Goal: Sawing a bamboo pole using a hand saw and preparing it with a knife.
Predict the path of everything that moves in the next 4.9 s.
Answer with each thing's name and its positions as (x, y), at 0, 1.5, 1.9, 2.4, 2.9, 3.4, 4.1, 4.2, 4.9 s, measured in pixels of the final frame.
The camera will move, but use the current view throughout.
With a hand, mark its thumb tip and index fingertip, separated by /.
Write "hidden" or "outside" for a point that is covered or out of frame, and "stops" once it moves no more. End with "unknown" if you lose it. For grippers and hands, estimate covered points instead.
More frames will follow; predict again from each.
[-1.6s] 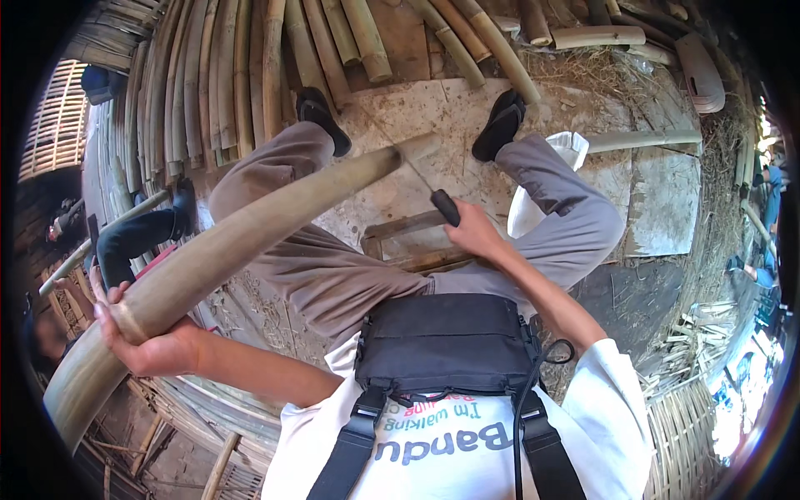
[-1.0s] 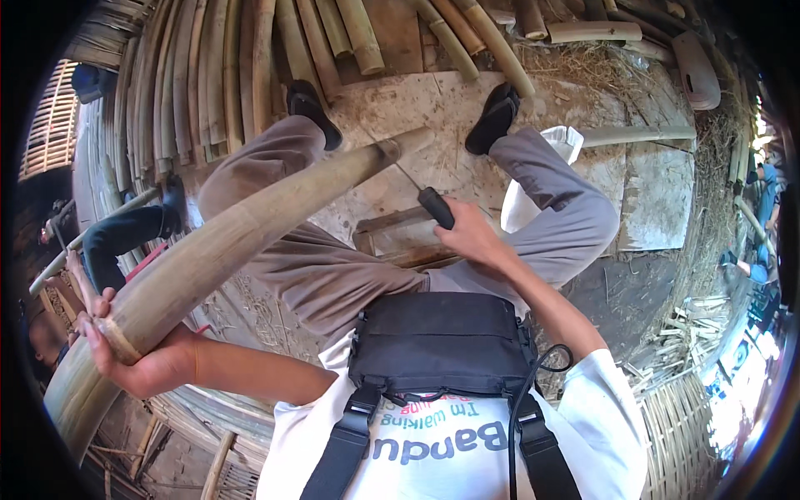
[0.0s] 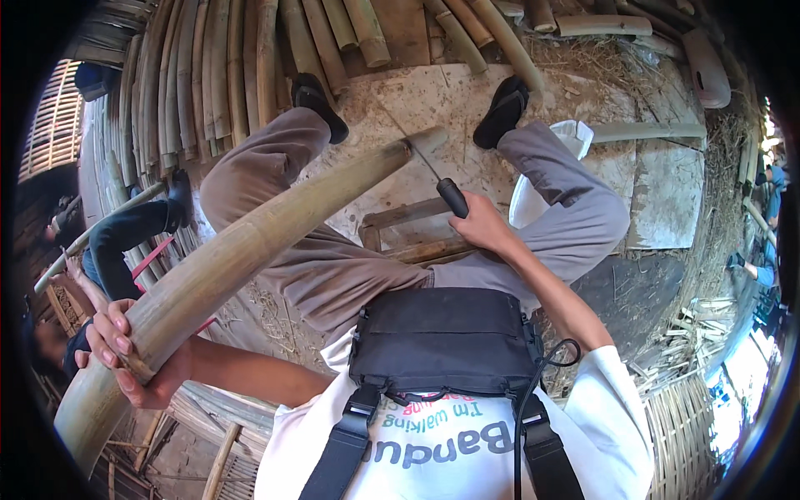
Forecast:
long bamboo pole: (228, 260) (213, 234) (208, 248) (209, 256) (213, 274) (223, 283) (205, 275) (197, 275) (201, 228)
black-handled knife: (438, 177) (436, 166) (413, 175) (405, 178) (412, 182) (411, 183) (415, 183) (412, 183) (415, 165)
left hand: (126, 383)/(86, 355) (87, 332)/(80, 296) (113, 394)/(78, 359) (131, 397)/(93, 374) (161, 408)/(118, 394) (169, 420)/(140, 417) (116, 345)/(121, 325) (113, 346)/(115, 330) (156, 338)/(126, 316)
right hand: (456, 219)/(461, 212) (451, 209)/(456, 204) (430, 216)/(433, 207) (427, 219)/(432, 212) (427, 218)/(432, 208) (433, 225)/(437, 215) (434, 223)/(442, 217) (432, 225)/(438, 218) (426, 200)/(431, 192)

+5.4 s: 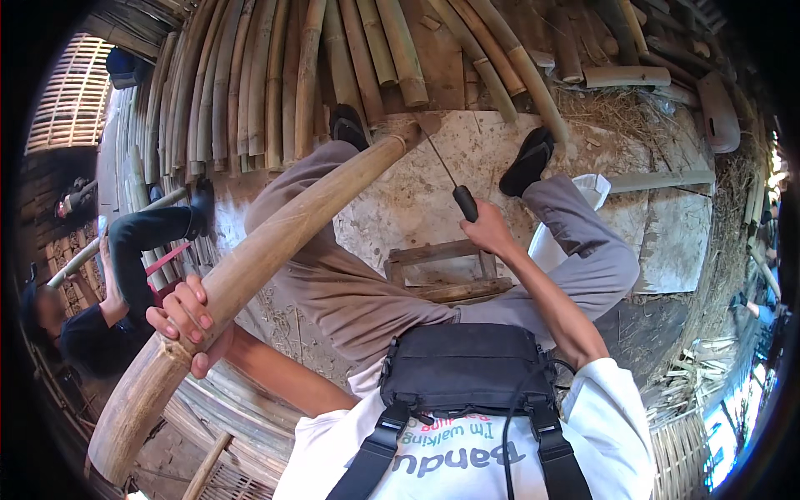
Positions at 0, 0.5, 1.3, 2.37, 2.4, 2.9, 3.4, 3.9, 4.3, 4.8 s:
long bamboo pole: (250, 262) (257, 274) (258, 276) (239, 249) (240, 246) (248, 229) (238, 223) stops
black-handled knife: (455, 185) (438, 194) (440, 198) (444, 204) (441, 207) (455, 183) (418, 177) (438, 175) (437, 158) (438, 181)
left hand: (203, 360)/(170, 333) (218, 385)/(190, 375) (201, 384)/(205, 383) (183, 362)/(163, 348) (177, 367)/(151, 345) (174, 348)/(146, 312) (138, 312)/(127, 284) (151, 329)/(129, 291) (159, 329)/(133, 290) (140, 305)/(132, 287)
right hand: (465, 221)/(471, 213) (459, 229)/(463, 221) (461, 237)/(466, 228) (462, 238)/(466, 232) (454, 244)/(458, 235) (462, 219)/(467, 212) (434, 217)/(436, 213) (452, 209)/(455, 203) (449, 196)/(451, 192) (449, 222)/(453, 218)

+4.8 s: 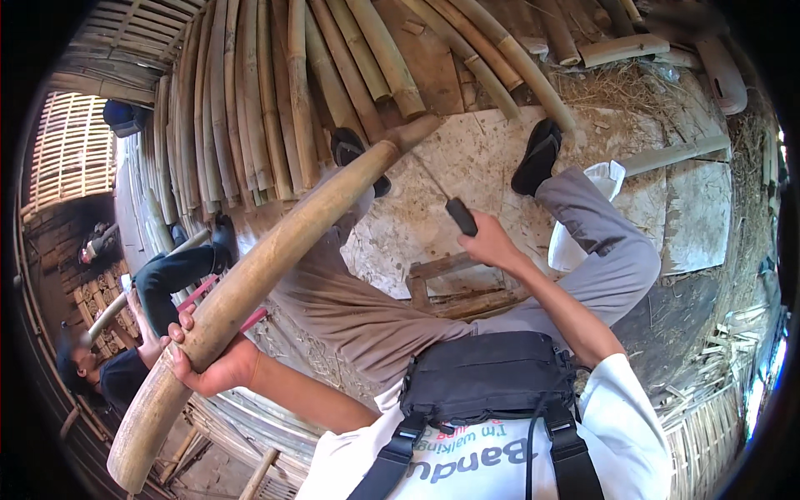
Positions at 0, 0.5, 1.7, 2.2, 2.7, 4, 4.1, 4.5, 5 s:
long bamboo pole: (254, 275) (259, 302) (210, 386) (223, 375) (229, 371) (220, 312) (207, 295) (215, 279) (207, 275)
black-handled knife: (448, 197) (439, 223) (437, 199) (444, 210) (465, 200) (454, 211) (466, 196) (442, 197) (422, 205)
left hand: (176, 356)/(166, 340) (188, 354)/(189, 345) (204, 384)/(176, 374) (209, 396)/(182, 380) (215, 405)/(184, 385) (153, 334)/(156, 326) (149, 334)/(149, 309) (151, 310)/(134, 300) (145, 316)/(117, 305)
right hand: (463, 238)/(467, 233) (459, 258)/(459, 248) (458, 235)/(462, 232) (463, 241)/(467, 237) (482, 233)/(488, 231) (464, 241)/(469, 239) (473, 232)/(476, 232) (451, 235)/(454, 232) (439, 240)/(442, 236)

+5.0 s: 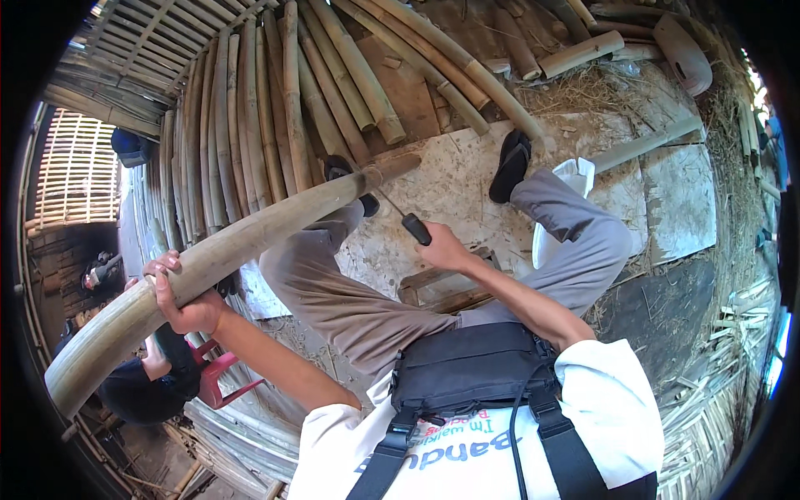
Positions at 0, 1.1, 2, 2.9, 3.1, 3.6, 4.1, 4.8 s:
long bamboo pole: (219, 255) (246, 261) (238, 260) (240, 246) stops
black-handled knife: (402, 214) (409, 197) (404, 196) (410, 199) (412, 207) (412, 198) (393, 206) (403, 210)
left hand: (162, 280)/(138, 273) (187, 334)/(155, 316) (177, 318)/(148, 298) (162, 289)/(145, 277) (162, 306)/(140, 291) (168, 316)/(143, 293) (166, 327)/(143, 305) (162, 324)/(138, 301)
right hand: (420, 243)/(423, 240) (427, 226)/(429, 220) (423, 224)/(424, 219) (426, 226)/(429, 222) (433, 237)/(434, 235) (431, 229)/(433, 227) (417, 238)/(418, 233) (425, 237)/(426, 232)

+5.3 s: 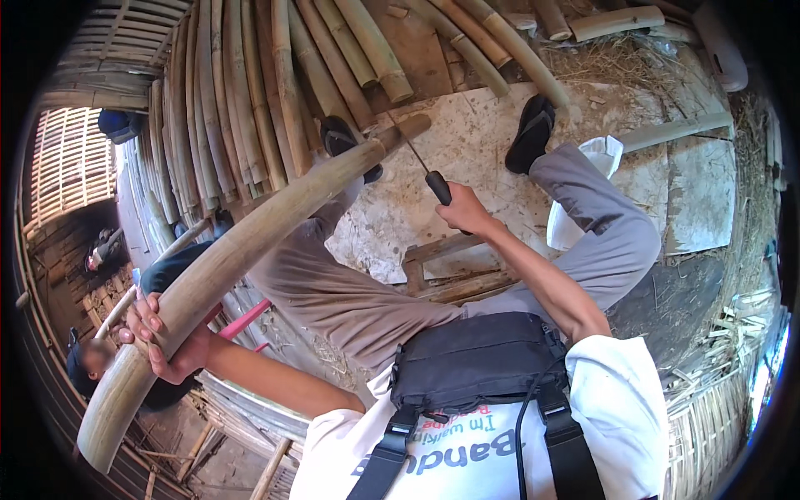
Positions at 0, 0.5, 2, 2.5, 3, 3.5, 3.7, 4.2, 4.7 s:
long bamboo pole: (230, 255) (222, 252) (216, 245) (210, 246) (209, 244) (212, 246) (212, 238) (206, 244) (196, 246)
black-handled knife: (426, 171) (386, 185) (407, 171) (395, 178) (406, 171) (402, 163) (405, 166) (405, 174) (420, 179)
left hand: (154, 358)/(129, 338) (139, 342)/(127, 328) (122, 323)/(121, 307) (119, 311)/(119, 302) (116, 312)/(116, 302) (117, 307)/(119, 301) (115, 299)/(118, 295) (109, 301)/(112, 295) (107, 290)/(114, 284)
right hand: (444, 208)/(446, 205) (415, 216)/(418, 211) (426, 203)/(429, 197) (416, 216)/(418, 209) (424, 201)/(426, 195) (421, 201)/(424, 198) (420, 201)/(423, 198) (425, 214)/(428, 213) (435, 214)/(438, 211)

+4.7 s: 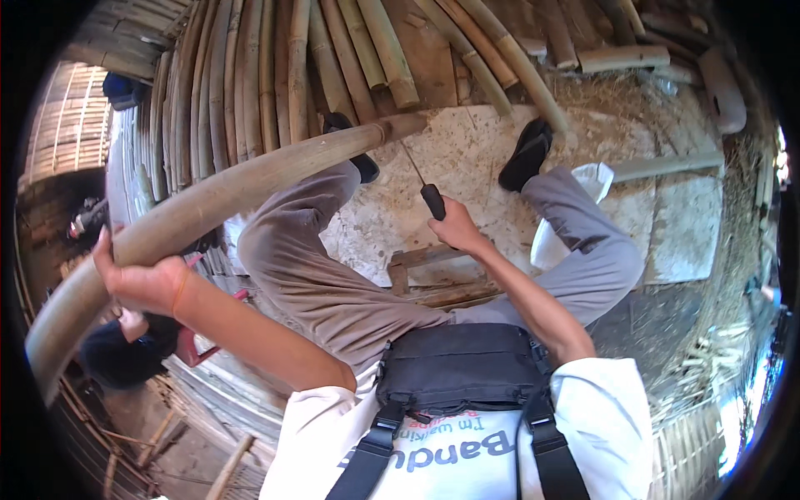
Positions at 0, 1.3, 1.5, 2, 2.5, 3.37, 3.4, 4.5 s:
long bamboo pole: (200, 207) (176, 208) (189, 183) (183, 221) (208, 233) (229, 245) (229, 244) (227, 227)
black-handled knife: (424, 184) (496, 226) (495, 230) (519, 230) (519, 233) (428, 211) (433, 211) (439, 199)
left hand: (99, 234)/(107, 230) (112, 158)/(99, 163) (104, 149)/(95, 165) (125, 259)/(116, 235) (147, 302)/(122, 270) (130, 301)/(123, 278) (130, 302)/(121, 278) (127, 260)/(133, 250)
right hand: (434, 219)/(437, 217) (511, 245)/(523, 232) (506, 248)/(517, 234) (522, 239)/(531, 246) (517, 240)/(528, 255) (437, 236)/(451, 239) (436, 237)/(450, 239) (444, 229)/(452, 235)

